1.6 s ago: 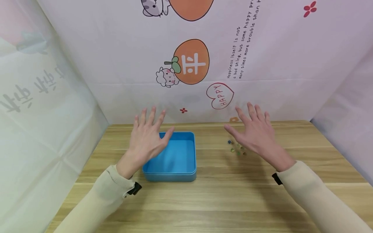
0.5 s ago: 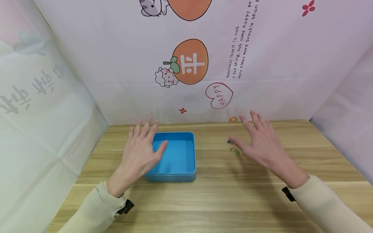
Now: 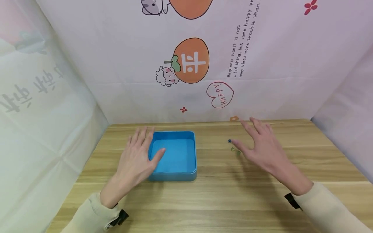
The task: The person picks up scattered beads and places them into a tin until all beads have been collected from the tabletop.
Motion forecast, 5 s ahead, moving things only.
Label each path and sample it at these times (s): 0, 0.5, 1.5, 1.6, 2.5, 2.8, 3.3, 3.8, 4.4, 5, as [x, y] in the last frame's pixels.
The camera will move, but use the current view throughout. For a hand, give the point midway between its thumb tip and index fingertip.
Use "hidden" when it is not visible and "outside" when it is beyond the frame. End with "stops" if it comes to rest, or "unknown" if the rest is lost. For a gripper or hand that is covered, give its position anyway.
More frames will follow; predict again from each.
left hand: [163, 139] [161, 152] [155, 164] [155, 164] [156, 162] stops
right hand: [241, 132] [241, 141] [249, 151] [250, 152] [252, 151] [252, 152] [251, 152] stops

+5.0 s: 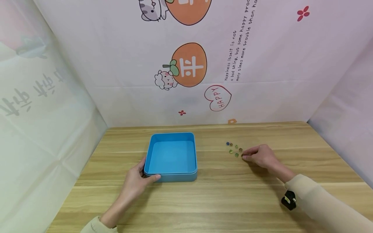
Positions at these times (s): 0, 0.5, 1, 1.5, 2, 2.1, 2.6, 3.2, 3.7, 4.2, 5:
brown glass bead: [242, 155] [242, 152] [236, 146] [227, 141] [215, 138] [212, 137] [199, 135] [187, 135] [178, 138] [170, 141] [166, 143]
right hand: [247, 156] [245, 154] [240, 147] [230, 142] [220, 139] [217, 138] [206, 136] [192, 136] [183, 138] [176, 141] [172, 143]

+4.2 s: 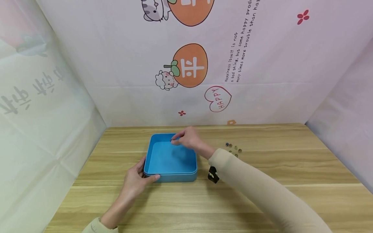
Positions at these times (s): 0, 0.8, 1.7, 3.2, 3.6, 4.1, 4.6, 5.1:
brown glass bead: [172, 140] [168, 143] [177, 160] [177, 160] [177, 160] [177, 160] hidden hidden
right hand: [176, 141] [172, 143] [199, 140] [245, 151] stops

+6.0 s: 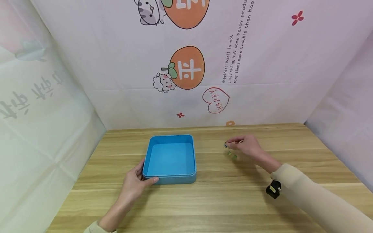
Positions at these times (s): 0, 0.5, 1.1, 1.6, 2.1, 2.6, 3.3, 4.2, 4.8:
olive glass bead: [226, 142] [218, 140] [205, 136] [192, 135] [182, 136] [174, 138] [167, 141] [168, 158] [168, 158]
right hand: [230, 144] [222, 141] [211, 137] [199, 136] [187, 137] [179, 139] [171, 142] [170, 145] [191, 147]

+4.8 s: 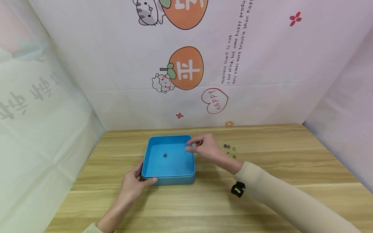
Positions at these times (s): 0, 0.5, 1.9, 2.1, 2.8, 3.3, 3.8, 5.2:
green glass bead: [234, 157] [234, 157] [234, 157] [234, 157] [234, 156] [233, 152] [229, 147] [204, 140]
right hand: [190, 148] [214, 149] [239, 156] [239, 157] [238, 157] [236, 154] [232, 148] [207, 141]

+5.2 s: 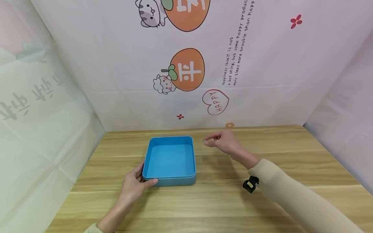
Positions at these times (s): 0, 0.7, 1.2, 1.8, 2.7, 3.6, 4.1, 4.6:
green glass bead: [205, 141] [191, 139] [184, 140] [175, 143] [168, 147] [168, 158] stops
right hand: [208, 142] [195, 141] [187, 142] [178, 144] [171, 148] [194, 146] [221, 147] [239, 148]

